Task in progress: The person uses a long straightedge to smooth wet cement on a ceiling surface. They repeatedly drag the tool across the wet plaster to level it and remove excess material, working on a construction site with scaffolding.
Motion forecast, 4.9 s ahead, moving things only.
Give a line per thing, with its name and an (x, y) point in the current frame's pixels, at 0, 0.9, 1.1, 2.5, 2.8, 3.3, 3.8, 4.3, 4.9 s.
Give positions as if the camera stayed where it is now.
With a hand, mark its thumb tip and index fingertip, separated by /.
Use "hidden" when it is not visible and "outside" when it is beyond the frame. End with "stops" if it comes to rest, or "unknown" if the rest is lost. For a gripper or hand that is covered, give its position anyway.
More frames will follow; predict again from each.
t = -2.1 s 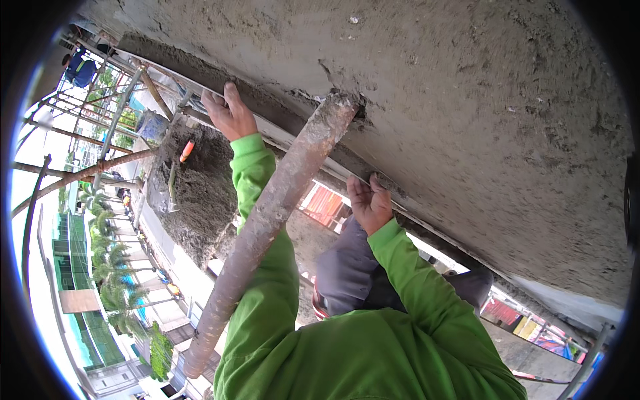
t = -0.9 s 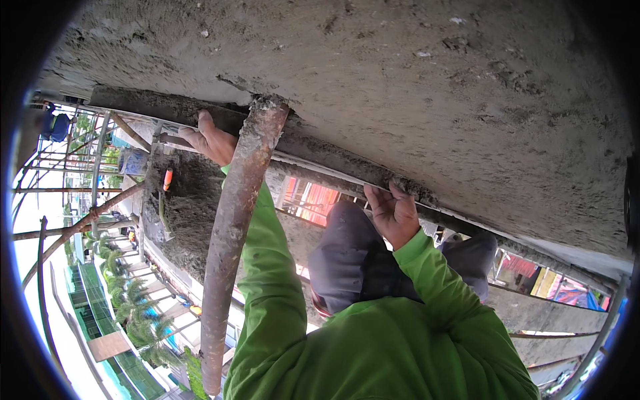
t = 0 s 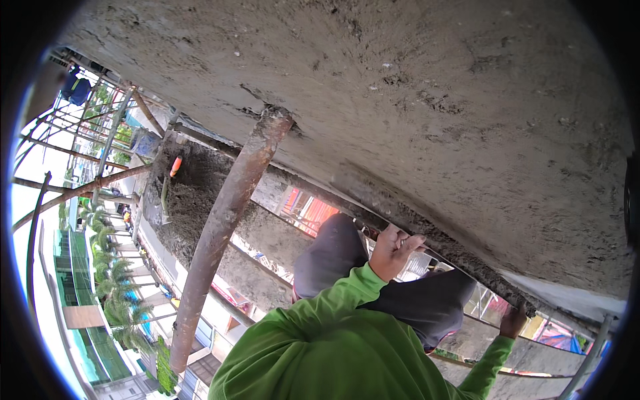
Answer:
long metal straightedge: (440, 245) (211, 105) (217, 105) (360, 166) (346, 166) (254, 133) (231, 107) (330, 137) (210, 81)
left hand: (414, 238)/(413, 225) (131, 44)/(120, 56) (129, 41)/(110, 57) (212, 38)/(188, 37) (247, 58)/(192, 42) (144, 59)/(137, 63) (132, 47)/(117, 56) (273, 52)/(207, 49) (162, 35)/(117, 52)
right hand: (515, 305)/(519, 296) (357, 182)/(343, 176) (355, 186)/(342, 181) (464, 241)/(459, 230) (453, 246)/(447, 238) (341, 191)/(338, 188) (333, 177)/(331, 175) (416, 220)/(409, 209) (402, 218)/(386, 211)

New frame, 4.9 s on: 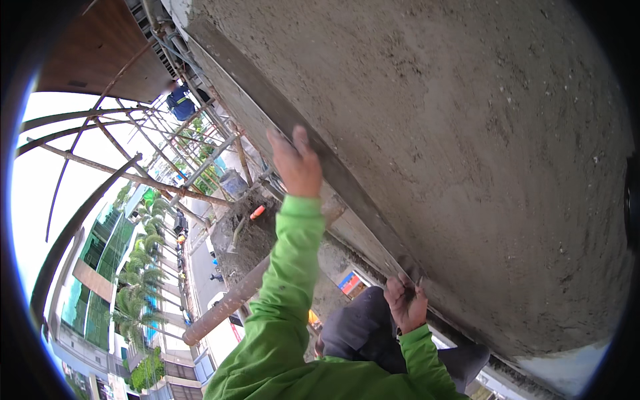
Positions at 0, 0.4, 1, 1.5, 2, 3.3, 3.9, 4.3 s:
long metal straightedge: (318, 158) (273, 99) (255, 102) (325, 136) (398, 170) (341, 91) (347, 123) (365, 146)
left hand: (304, 128)/(277, 122) (242, 52)/(227, 55) (223, 35)/(207, 43) (293, 77)/(269, 76) (411, 191)/(389, 178) (352, 96)/(329, 87) (360, 139)/(326, 129) (375, 152)/(350, 144)
right hand: (422, 284)/(411, 277) (434, 316)/(430, 316) (436, 320)/(435, 317) (438, 320)/(433, 320) (440, 321)/(437, 321) (439, 322)/(436, 321) (450, 325)/(446, 325) (446, 322)/(441, 323)

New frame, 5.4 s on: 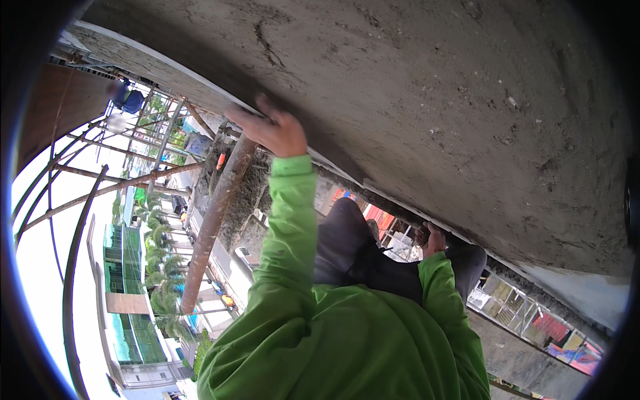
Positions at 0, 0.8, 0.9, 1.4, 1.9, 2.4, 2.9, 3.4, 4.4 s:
long metal straightedge: (235, 88) (90, 25) hidden hidden hidden (471, 149) hidden hidden hidden
left hand: (264, 94)/(231, 99) (107, 27)/(95, 32) unknown
right hand: (431, 223)/(427, 223) (424, 225)/(427, 221) (426, 224)/(429, 219) (423, 219)/(431, 212) (420, 225)/(424, 220) (431, 237)/(433, 230) unknown

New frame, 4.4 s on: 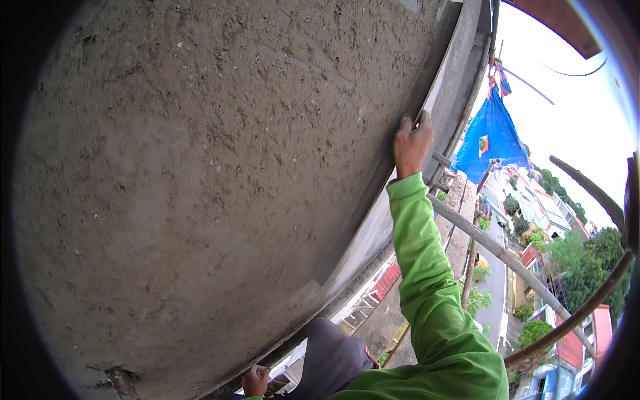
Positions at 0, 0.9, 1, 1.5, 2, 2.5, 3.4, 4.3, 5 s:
long metal straightedge: (392, 165) (380, 192) (365, 202) (379, 180) (278, 235) (339, 247) (380, 216) (313, 265) (354, 232)
left hand: (267, 370)/(263, 371) (265, 369)/(260, 371) (265, 364)/(260, 366) (263, 382)/(258, 384) (261, 373)/(256, 374) (270, 377)/(265, 378) (278, 374)/(274, 376) (295, 370)/(290, 371) (320, 286)/(327, 281)
right hand: (408, 119)/(419, 114) (367, 201)/(378, 193) (355, 216)/(364, 207) (396, 130)/(405, 123) (299, 273)/(298, 254) (347, 229)/(357, 226) (393, 175)/(408, 166) (302, 283)/(319, 265) (370, 201)/(389, 188)

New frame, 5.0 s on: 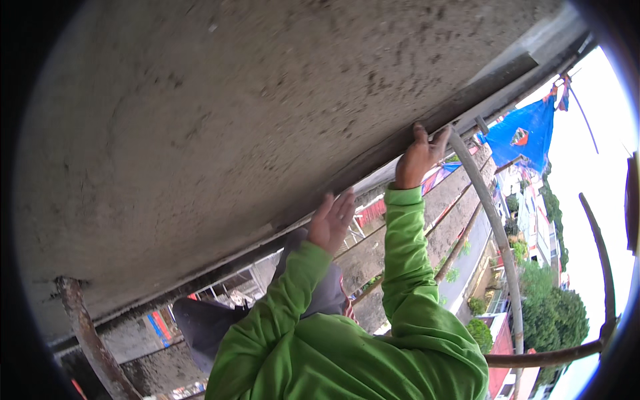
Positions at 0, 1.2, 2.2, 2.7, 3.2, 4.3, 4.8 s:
long metal straightedge: (390, 152) (320, 173) (396, 148) (354, 132) (162, 219) (232, 91) (179, 163)
left hand: (329, 199)/(338, 195) (249, 239)/(253, 235) (322, 196)/(327, 194) (278, 223)/(283, 214) (250, 231)/(256, 222) (277, 208)/(286, 202) (262, 228)/(269, 222)
right hand: (423, 125)/(445, 122) (286, 187)/(314, 164) (438, 115)/(459, 114) (335, 144)/(373, 112) (191, 248)/(164, 227) (202, 182)/(172, 110) (200, 243)/(171, 224)

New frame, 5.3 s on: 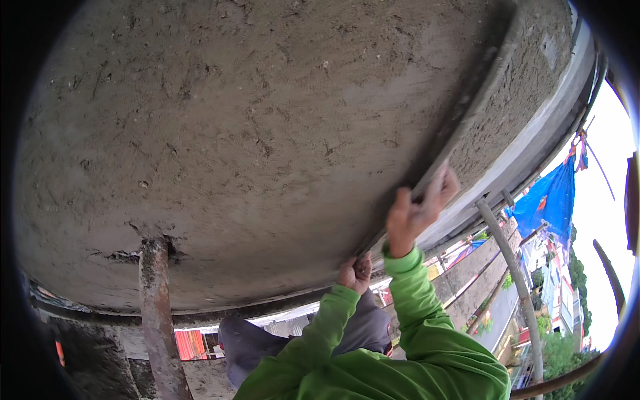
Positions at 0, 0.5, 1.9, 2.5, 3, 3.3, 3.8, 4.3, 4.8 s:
long metal straightedge: (420, 175) (222, 258) (348, 248) (363, 237) (396, 217) (399, 228) (357, 242) (336, 255) (306, 275)
left hand: (353, 256)/(359, 252) (319, 270)/(323, 266) (289, 283)/(293, 282) (286, 284)/(288, 286) (287, 284)/(291, 283) (309, 278)/(312, 277) (282, 273)/(289, 270) (292, 270)/(302, 269) (265, 283)/(266, 285)
right hand: (414, 190)/(446, 156) (270, 267)/(254, 251) (387, 212)/(419, 198) (382, 213)/(416, 194) (385, 216)/(409, 200) (431, 205)/(443, 195) (441, 199)/(450, 190) (448, 200)/(443, 199) (384, 250)/(382, 253)

